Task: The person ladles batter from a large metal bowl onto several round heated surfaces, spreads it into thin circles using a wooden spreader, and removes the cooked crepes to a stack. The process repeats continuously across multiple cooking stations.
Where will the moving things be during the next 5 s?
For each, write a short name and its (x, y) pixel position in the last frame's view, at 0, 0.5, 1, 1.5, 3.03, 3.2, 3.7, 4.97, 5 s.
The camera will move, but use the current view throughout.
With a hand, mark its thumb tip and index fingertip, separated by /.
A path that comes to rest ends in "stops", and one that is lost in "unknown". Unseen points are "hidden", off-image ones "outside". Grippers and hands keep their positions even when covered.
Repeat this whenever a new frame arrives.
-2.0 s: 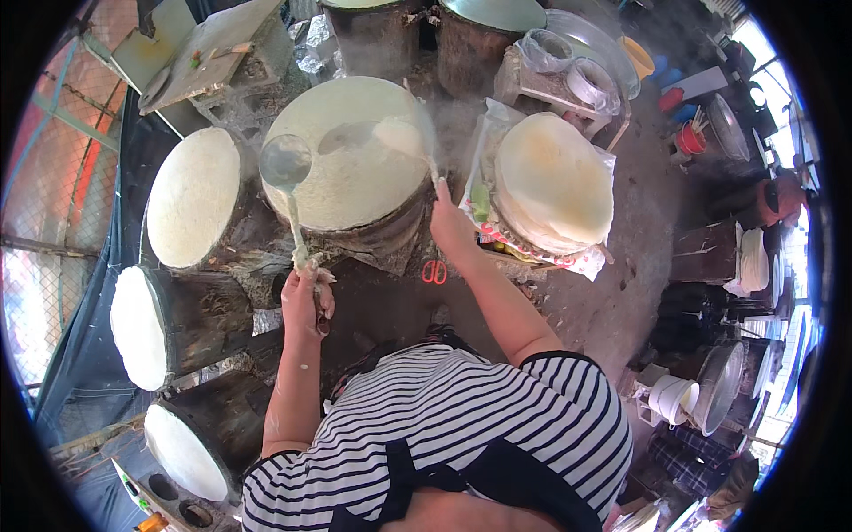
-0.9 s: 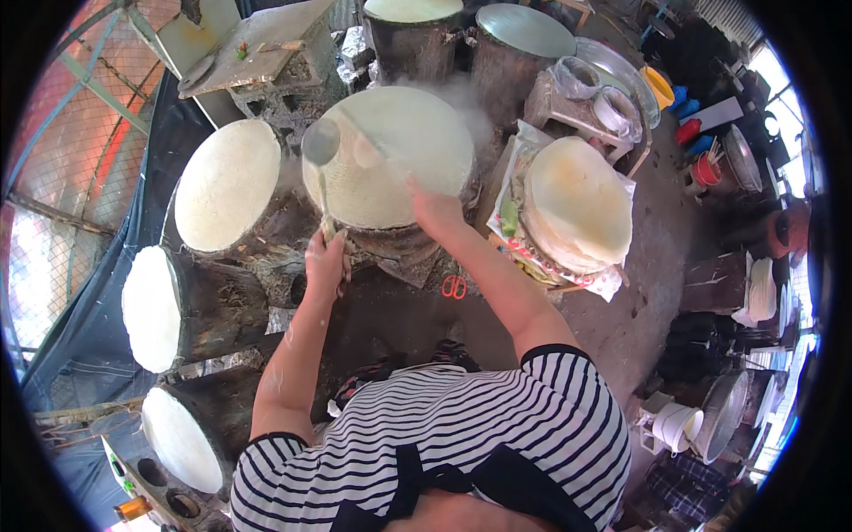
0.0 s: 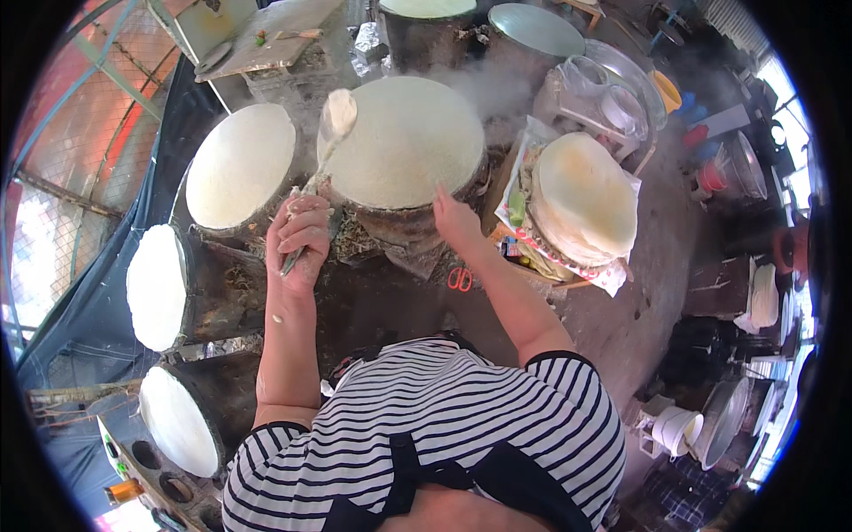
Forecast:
metal ladle: (325, 160) (328, 164) (320, 197) (295, 228) (208, 390) (210, 393) (225, 372) (397, 416) (398, 424)
long flat wooden-handled spreader: (431, 173) (492, 164) (512, 188) (467, 204) (244, 387) (247, 389) (272, 393) (462, 427) (463, 429)
thin round crepe: (156, 287) (156, 287) (156, 287) (156, 287) (151, 291) (148, 292) (161, 182) (593, 195) (594, 195)
left hand: (295, 193)/(295, 205) (294, 234)/(330, 213) (298, 265)/(327, 249) (280, 294)/(301, 282) (236, 399)/(235, 386) (240, 402)/(238, 390) (253, 403)/(256, 386) (437, 447)/(434, 428) (441, 451)/(436, 432)
right hand: (434, 206)/(438, 192) (506, 215)/(502, 204) (525, 240)/(530, 222) (485, 246)/(488, 227) (184, 270)/(181, 268) (160, 266)/(161, 263) (179, 123)/(184, 124) (636, 182)/(633, 183) (618, 179)/(616, 179)

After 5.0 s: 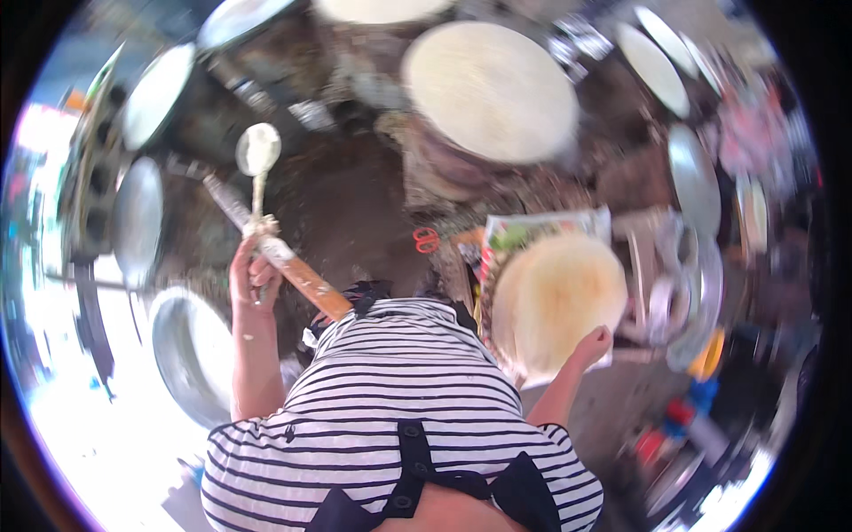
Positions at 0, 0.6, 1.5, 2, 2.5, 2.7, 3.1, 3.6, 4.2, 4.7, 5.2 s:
metal ladle: (258, 189) (218, 327) (231, 320) (153, 339) (193, 334) (178, 326) (113, 214) (142, 172) (131, 193) (118, 216) (113, 240)
long flat wooden-handled spreader: (277, 250) (239, 310) (217, 292) (139, 286) (137, 280) (151, 258) (179, 150) (175, 151) (164, 163) (162, 158) (154, 179)
left hand: (249, 238)/(264, 227) (235, 332)/(241, 323) (240, 310)/(244, 309) (170, 342)/(169, 333) (203, 341)/(205, 340) (194, 335)/(196, 334) (124, 227)/(130, 221) (164, 184)/(158, 189) (160, 206)/(147, 212) (148, 214)/(141, 221) (134, 234)/(136, 230)
right hand: (593, 324)/(593, 323) (250, 302)/(256, 305) (219, 275)/(224, 272) (143, 258)/(145, 264) (161, 237)/(152, 244) (179, 228)/(176, 231) (200, 154)/(199, 158) (197, 154)/(194, 158) (188, 161)/(185, 159) (181, 160)/(177, 158) (174, 172)/(171, 170)

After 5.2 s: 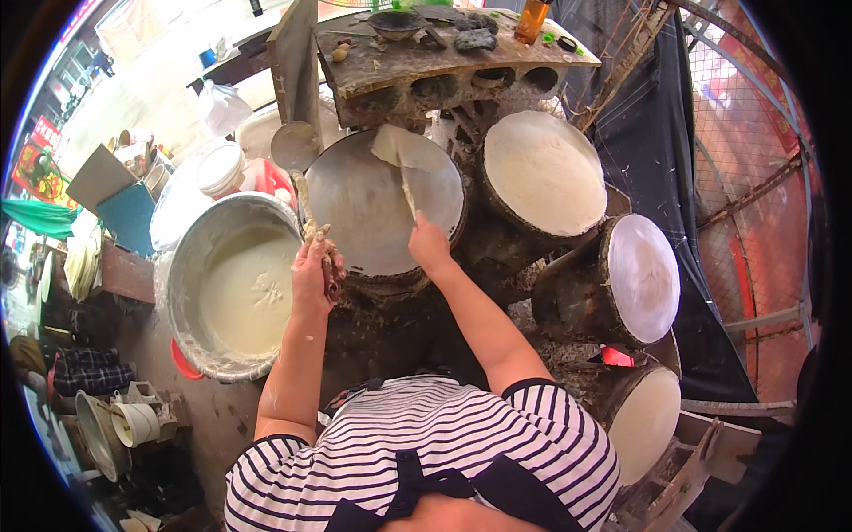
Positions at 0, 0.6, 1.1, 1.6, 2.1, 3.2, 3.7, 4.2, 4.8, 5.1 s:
metal ladle: (302, 189) (265, 224) (250, 250) (255, 265) (266, 270) (253, 318) (260, 327) (258, 322) (258, 337) (265, 338)
long flat wooden-handled spreader: (407, 193) (414, 192) (399, 179) (386, 181) (378, 208) (375, 186) (403, 215) (343, 277) (382, 286) (363, 287)
left hand: (320, 237)/(327, 231) (281, 271)/(290, 265) (268, 291)/(278, 283) (277, 304)/(285, 298) (290, 309)/(298, 302) (280, 352)/(288, 345) (282, 361)/(289, 356) (270, 355)/(280, 360) (278, 363)/(279, 367) (284, 360)/(287, 366)
right hand: (422, 231)/(423, 217) (419, 232)/(420, 218) (419, 208)/(416, 195) (415, 207)/(407, 194) (430, 227)/(418, 218) (429, 184)/(413, 180) (466, 207)/(457, 199) (344, 302)/(337, 315) (383, 315)/(373, 328) (373, 310)/(369, 329)

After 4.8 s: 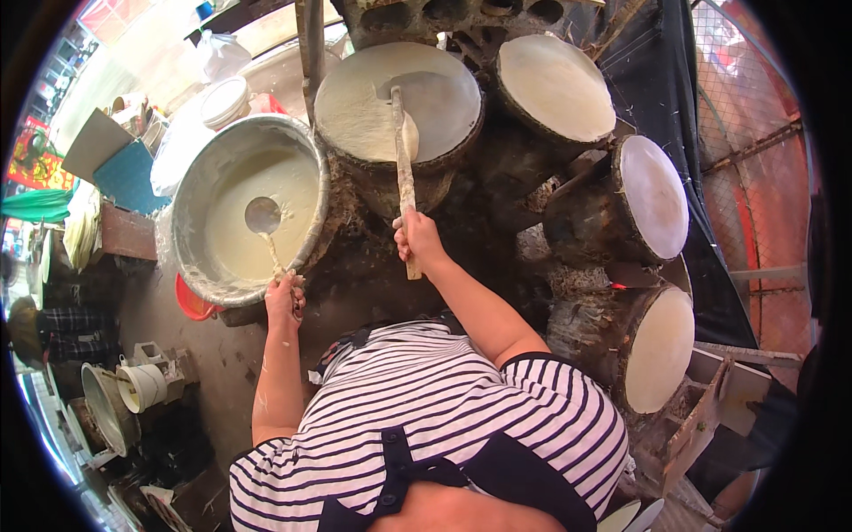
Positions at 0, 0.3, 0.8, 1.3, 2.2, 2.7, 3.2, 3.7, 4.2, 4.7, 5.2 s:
metal ladle: (270, 245) (278, 246) (280, 250) (279, 257) (287, 265) (289, 266) (288, 249) (285, 228) (288, 214) (302, 192) (349, 110)
long flat wooden-handled spreader: (405, 180) (385, 181) (413, 183) (458, 166) (459, 126) (463, 86) (477, 106) (452, 112) (457, 112) (429, 117) (459, 136)
left hand: (292, 272)/(291, 278) (297, 268)/(301, 276) (297, 263)/(302, 268) (298, 261)/(303, 263) (305, 271)/(311, 275) (305, 275)/(311, 280) (308, 263)/(312, 267) (305, 252)/(311, 257) (310, 244)/(315, 250) (326, 232)/(334, 245) (360, 158)/(353, 153)
right hand: (405, 209)/(394, 225) (395, 205)/(390, 226) (428, 203)/(426, 227) (469, 185)/(468, 210) (482, 152)/(485, 162) (494, 124)/(493, 115) (481, 146)/(484, 125) (470, 147)/(468, 124) (474, 156)/(471, 131) (458, 144)/(450, 125) (465, 174)/(469, 154)

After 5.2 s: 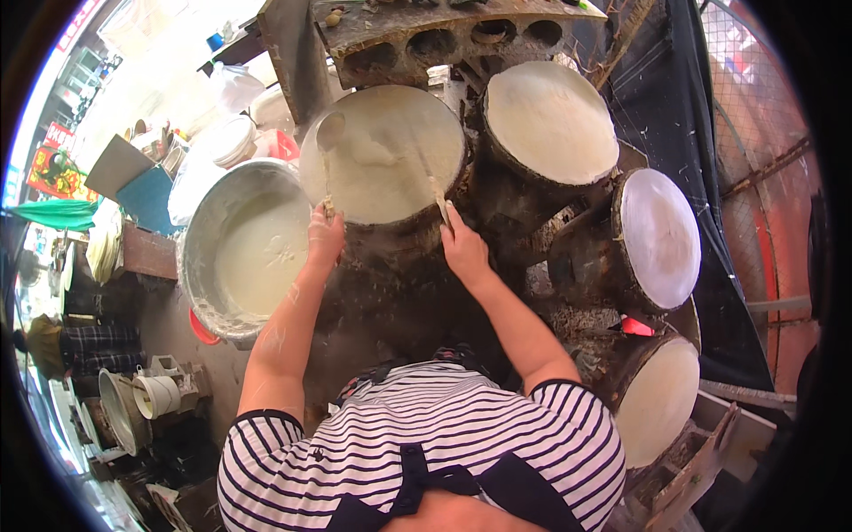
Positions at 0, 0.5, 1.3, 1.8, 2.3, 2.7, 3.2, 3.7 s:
metal ladle: (328, 166) (335, 195) (213, 223) (243, 256) (216, 269) (236, 279) (253, 282) hidden
long flat wooden-handled spreader: (435, 189) (343, 199) (395, 185) (444, 149) (318, 211) (257, 303) (277, 290) (284, 278)
thin round crepe: (551, 122) (551, 122) (551, 122) (551, 122) (551, 122) (551, 122) (560, 123) (618, 132)
left hand: (338, 214)/(334, 208) (329, 213)/(336, 220) (202, 243)/(210, 243) (259, 283)/(259, 283) (238, 287)/(245, 291) (250, 290)/(259, 294) (260, 278)/(268, 290) (276, 291)/(271, 278)
right hand: (441, 229)/(447, 208) (361, 252)/(362, 236) (434, 215)/(428, 194) (443, 182)/(451, 166) (332, 254)/(337, 229) (288, 287)/(288, 271) (492, 120)/(495, 114) (618, 102)/(614, 105)

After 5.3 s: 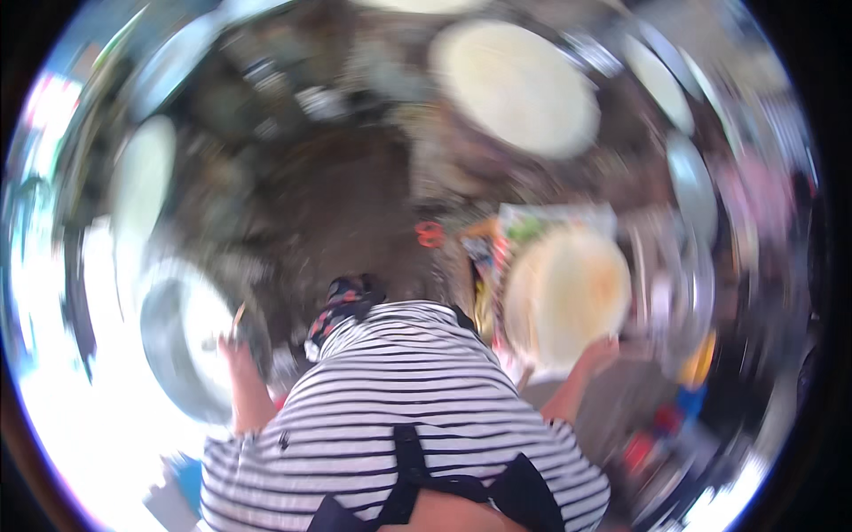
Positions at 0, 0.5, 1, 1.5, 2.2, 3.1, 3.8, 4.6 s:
metal ladle: hidden (222, 354) (229, 362) (221, 334) (116, 382) (101, 205) outside outside
long flat wooden-handled spreader: (233, 329) (233, 356) (198, 309) (200, 298) (87, 310) (175, 100) outside outside
thin round crepe: (575, 293) hidden hidden hidden hidden hidden (524, 61) (524, 61)
left hand: (218, 338)/(228, 335) (233, 347)/(241, 348) (241, 352)/(248, 351) (231, 321)/(237, 320) (135, 386)/(134, 373) (106, 246)/(117, 231) outside (264, 5)/outside
right hand: (603, 327)/(602, 329) (242, 331)/(254, 334) (191, 280)/(195, 277) (200, 275)/(205, 273) (89, 258)/(89, 267) (206, 118)/(205, 120) (328, 14)/(325, 18) (304, 18)/(304, 17)

